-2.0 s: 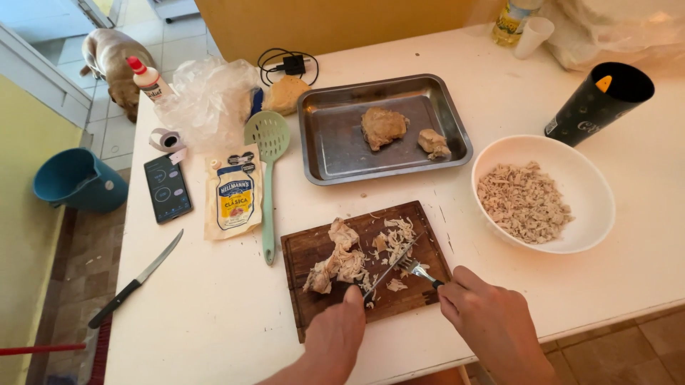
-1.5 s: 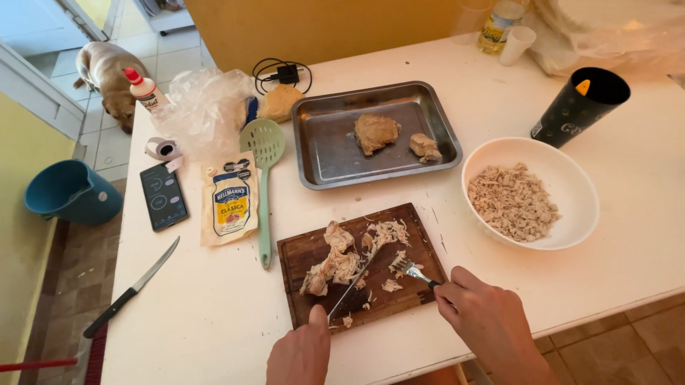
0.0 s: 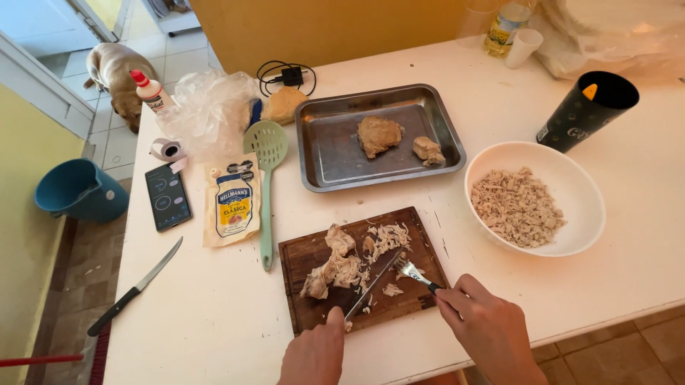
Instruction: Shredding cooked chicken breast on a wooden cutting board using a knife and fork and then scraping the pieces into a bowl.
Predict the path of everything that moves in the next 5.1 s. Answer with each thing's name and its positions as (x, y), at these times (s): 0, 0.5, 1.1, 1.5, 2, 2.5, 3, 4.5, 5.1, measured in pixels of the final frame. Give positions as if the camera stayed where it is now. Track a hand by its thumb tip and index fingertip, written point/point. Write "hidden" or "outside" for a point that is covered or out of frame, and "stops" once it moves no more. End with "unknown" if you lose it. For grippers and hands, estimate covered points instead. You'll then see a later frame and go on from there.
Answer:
large steel chef's knife: (363, 297) (360, 294) (364, 295) (372, 287) (354, 303) (369, 294) (383, 286) (353, 301) (312, 314)
black-handled fork: (427, 282) (449, 281) (437, 284) (439, 274) (440, 276) (438, 283) (438, 286) (429, 290) (406, 300)
left hand: (324, 348)/(335, 336) (321, 340)/(331, 333) (322, 341)/(333, 328) (330, 330)/(343, 318) (307, 345)/(316, 341) (328, 331)/(337, 328) (343, 330)/(348, 318) (316, 351)/(319, 339) (284, 379)/(280, 364)
right hand: (442, 295)/(441, 298) (466, 293)/(467, 292) (453, 297)/(457, 303) (456, 287)/(458, 294) (456, 290)/(458, 297) (455, 297)/(456, 300) (454, 300)/(454, 306) (449, 306)/(449, 306) (419, 318)/(421, 316)

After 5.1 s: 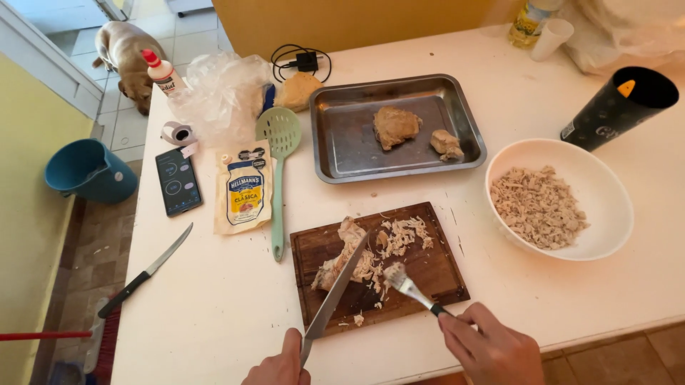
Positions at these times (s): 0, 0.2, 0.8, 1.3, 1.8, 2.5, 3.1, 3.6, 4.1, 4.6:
large steel chef's knife: (325, 310) (321, 307) (320, 310) (324, 309) (327, 311) (353, 289) (368, 273) (389, 294) (374, 292) (402, 304)
black-handled fork: (427, 303) (400, 337) (399, 332) (443, 287) (429, 261) (451, 235) (444, 265) (461, 260) (463, 288) (452, 289)
small heap of chicken shreds: (397, 244) (399, 245) (401, 243) (405, 244) (407, 244) (415, 245) (411, 258) (421, 262) (419, 266) (417, 267)
left hand: (296, 375)/(292, 359) (292, 373)/(287, 361) (293, 377)/(288, 365) (296, 377)/(291, 364) (301, 376)/(295, 364) (348, 333)/(337, 324) (363, 331)/(353, 286) (376, 353)/(368, 323) (372, 349)/(359, 312) (383, 345)/(384, 313)
right hand: (441, 322)/(442, 321) (418, 348)/(410, 346) (418, 340)/(417, 332) (457, 305)/(454, 295) (443, 282)/(440, 262) (473, 247)/(467, 245) (463, 280)/(451, 261) (480, 283)/(473, 262) (478, 309)/(471, 288) (479, 311)/(464, 296)

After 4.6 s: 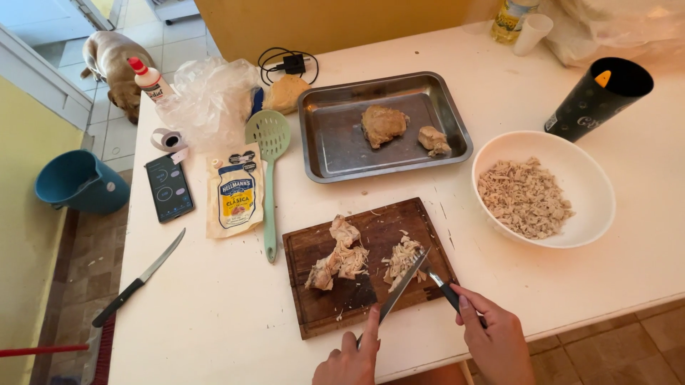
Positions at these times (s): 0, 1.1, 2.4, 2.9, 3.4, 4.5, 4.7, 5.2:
large steel chef's knife: (392, 298) (382, 294) (358, 300) (357, 304) hidden (348, 305) (345, 306) (352, 306)
black-handled fork: (439, 281) (465, 284) (427, 308) (424, 305) (422, 307) (420, 301) (423, 303) (418, 300)
small heap of chicken shreds: (405, 261) (404, 261) (392, 253) stops
left hand: (375, 339)/(374, 308) (373, 342)/(362, 307) (345, 351)/(340, 315) (335, 356)/(337, 323) unknown
right hand: (465, 301)/(451, 287) (487, 313)/(478, 288) (484, 346)/(436, 313) (467, 344)/(432, 311) (463, 338)/(430, 312) (451, 337)/(427, 312) (454, 336)/(431, 312) (444, 333)/(423, 310)

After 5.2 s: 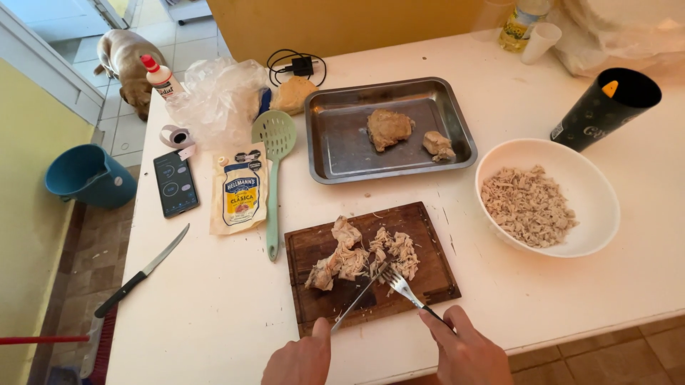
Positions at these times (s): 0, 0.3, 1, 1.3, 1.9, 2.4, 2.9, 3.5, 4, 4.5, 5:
large steel chef's knife: (351, 307) (356, 299) (333, 320) (346, 291) (352, 276) (359, 260) (345, 290) (340, 301) (328, 304) (332, 299) (338, 301)
black-handled fork: (417, 303) (416, 302) (428, 299) (427, 270) (411, 264) (411, 264) (415, 260) (425, 263) (409, 294) (399, 275) (397, 256)
left hand: (308, 354)/(318, 347) (315, 345)/(327, 336) (294, 369)/(299, 355) (305, 344)/(316, 333) (315, 329)/(326, 310) (325, 317)/(335, 296) (308, 348)/(320, 341) (311, 350)/(312, 344) (307, 366)/(303, 351) (306, 357)/(306, 343) (317, 360)/(313, 349)
right hand: (442, 337)/(422, 313) (442, 339)/(423, 313) (449, 332)/(434, 308) (451, 308)/(433, 282) (441, 302)/(417, 275) (442, 303)/(418, 274) (442, 294)/(423, 272) (456, 298)/(432, 274) (441, 318)/(417, 298) (433, 303)/(411, 284) (422, 282)/(406, 266)

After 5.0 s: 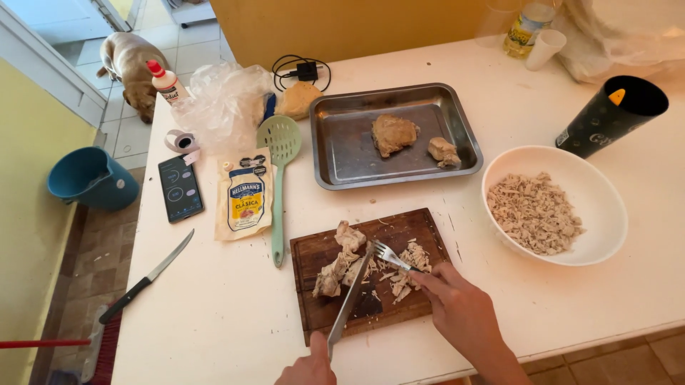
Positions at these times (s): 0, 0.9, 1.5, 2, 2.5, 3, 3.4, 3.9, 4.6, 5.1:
large steel chef's knife: (345, 310) (369, 311) (378, 307) (369, 317) (374, 320) (384, 308) (387, 307) (388, 297) (373, 298) (387, 281)
black-handled fork: (405, 265) (457, 296) (455, 299) (464, 299) (445, 314) (454, 299) (449, 298) (446, 299) (443, 288) (441, 293)
left hand: (323, 370)/(319, 358) (347, 357)/(346, 351) (355, 356)/(354, 350) (357, 366)/(344, 360) (369, 366)/(349, 363) (380, 350)/(358, 345) (371, 339)/(363, 343) (357, 336)/(362, 333) (351, 337)/(345, 337) (353, 326)/(363, 317)
right hand: (430, 292)/(414, 275) (477, 327)/(471, 300) (474, 326)/(468, 300) (485, 330)/(477, 302) (468, 340)/(457, 317) (474, 325)/(463, 302) (469, 325)/(459, 300) (464, 329)/(455, 304) (459, 315)/(451, 291) (454, 319)/(447, 294)

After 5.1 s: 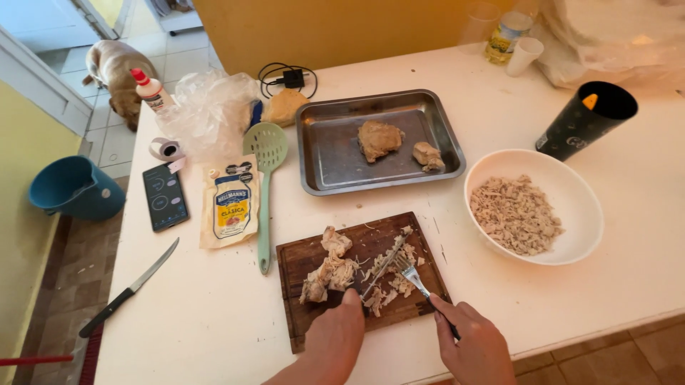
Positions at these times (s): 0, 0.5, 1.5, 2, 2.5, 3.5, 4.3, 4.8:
large steel chef's knife: (372, 282) (346, 312) (380, 309) (372, 318) (323, 314) (258, 297) (275, 263) (334, 212)
black-handled fork: (425, 293) (431, 293) (444, 316) (442, 320) (442, 305) (452, 299) (505, 281) (537, 231)
wooden cutting board: (363, 279) (363, 279) (363, 279) (363, 279) (363, 279) (380, 292) (408, 249) (445, 211)
large cooked chicken piece: (331, 268) (331, 268) (331, 268) (331, 268) (331, 268) (351, 278) (368, 230) (416, 192)
small heap of chicken shreds: (391, 275) (390, 276) (390, 270) (388, 272) (389, 272) (411, 286) (452, 235) (510, 185)
left hand: (339, 328)/(349, 318) (332, 352)/(317, 355) (364, 344)/(351, 349) (355, 354)/(343, 360) (320, 348)/(308, 359) (294, 316)/(290, 323) (325, 290)/(301, 301) (379, 239)/(354, 249)
right hand: (439, 318)/(431, 294) (447, 321)/(440, 297) (466, 345)/(454, 321) (460, 348)/(452, 324) (461, 330)/(456, 308) (465, 323)/(461, 305) (510, 297)/(511, 277) (554, 256)/(553, 236)

